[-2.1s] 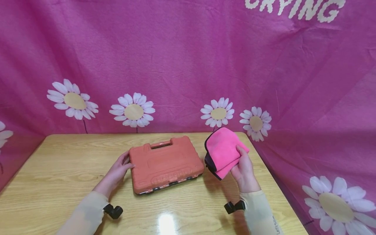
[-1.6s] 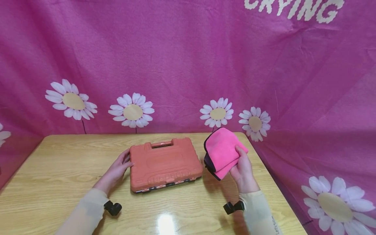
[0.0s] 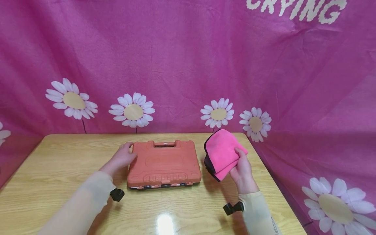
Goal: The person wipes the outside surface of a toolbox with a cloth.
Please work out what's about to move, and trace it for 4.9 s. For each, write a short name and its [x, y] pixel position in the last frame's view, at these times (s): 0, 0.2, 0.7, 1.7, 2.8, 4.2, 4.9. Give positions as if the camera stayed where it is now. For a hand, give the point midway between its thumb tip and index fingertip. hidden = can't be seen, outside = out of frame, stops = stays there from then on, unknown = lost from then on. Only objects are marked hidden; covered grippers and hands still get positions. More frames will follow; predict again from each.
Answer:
orange and black toolbox: [164, 164] [164, 164] [164, 164] [166, 164] [166, 163] [167, 149] [166, 152]
left hand: [140, 146] [149, 144] [165, 145] [164, 142] [165, 141] [167, 128] [172, 136]

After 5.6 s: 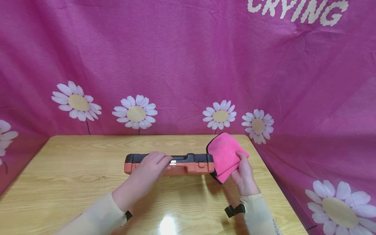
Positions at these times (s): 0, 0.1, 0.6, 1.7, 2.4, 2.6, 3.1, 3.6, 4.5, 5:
orange and black toolbox: [169, 165] [169, 170] [168, 175] [166, 173] stops
left hand: [176, 162] [176, 168] [174, 186] [170, 191] [171, 193] [171, 194] [171, 191] [152, 163] [137, 160] [138, 161]

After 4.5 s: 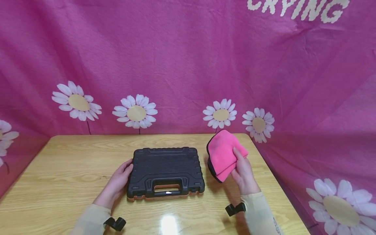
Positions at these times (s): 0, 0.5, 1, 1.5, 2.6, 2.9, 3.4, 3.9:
pink cloth with black trim: [225, 154] [223, 154] [212, 149] [186, 143] [154, 153] [153, 153] [154, 155] [158, 165]
right hand: [233, 144] [231, 144] [217, 139] [189, 132] [145, 153] [143, 156] [144, 159] [147, 168]

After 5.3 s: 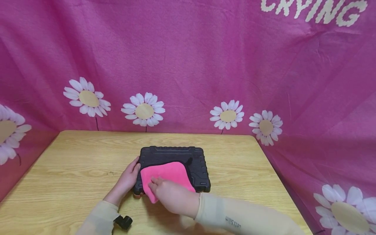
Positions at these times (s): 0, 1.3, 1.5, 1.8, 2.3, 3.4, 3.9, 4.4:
pink cloth with black trim: [167, 181] [175, 150] [177, 150] [178, 151] [177, 151] [178, 178] [178, 176] [183, 162]
right hand: [158, 184] [168, 154] [171, 152] [172, 151] [169, 152] [169, 182] [170, 180] [177, 164]

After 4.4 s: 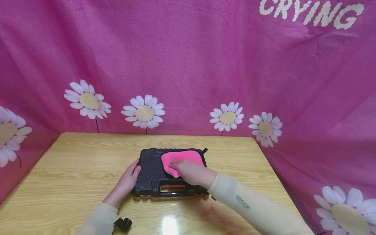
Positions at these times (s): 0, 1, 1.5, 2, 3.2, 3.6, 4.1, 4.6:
pink cloth with black trim: [183, 163] [190, 152] [192, 162] [195, 177] [195, 185] [193, 179] [194, 166] [197, 162]
right hand: [176, 166] [182, 155] [183, 164] [187, 179] [189, 188] [188, 182] [189, 169] unknown

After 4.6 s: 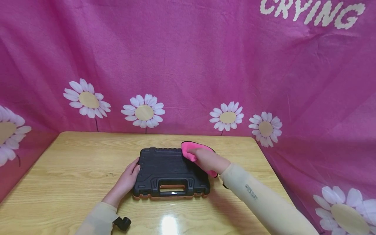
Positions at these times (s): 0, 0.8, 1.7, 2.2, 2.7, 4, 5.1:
pink cloth with black trim: [196, 161] [201, 155] [204, 174] [206, 182] [204, 184] [252, 160] [232, 171]

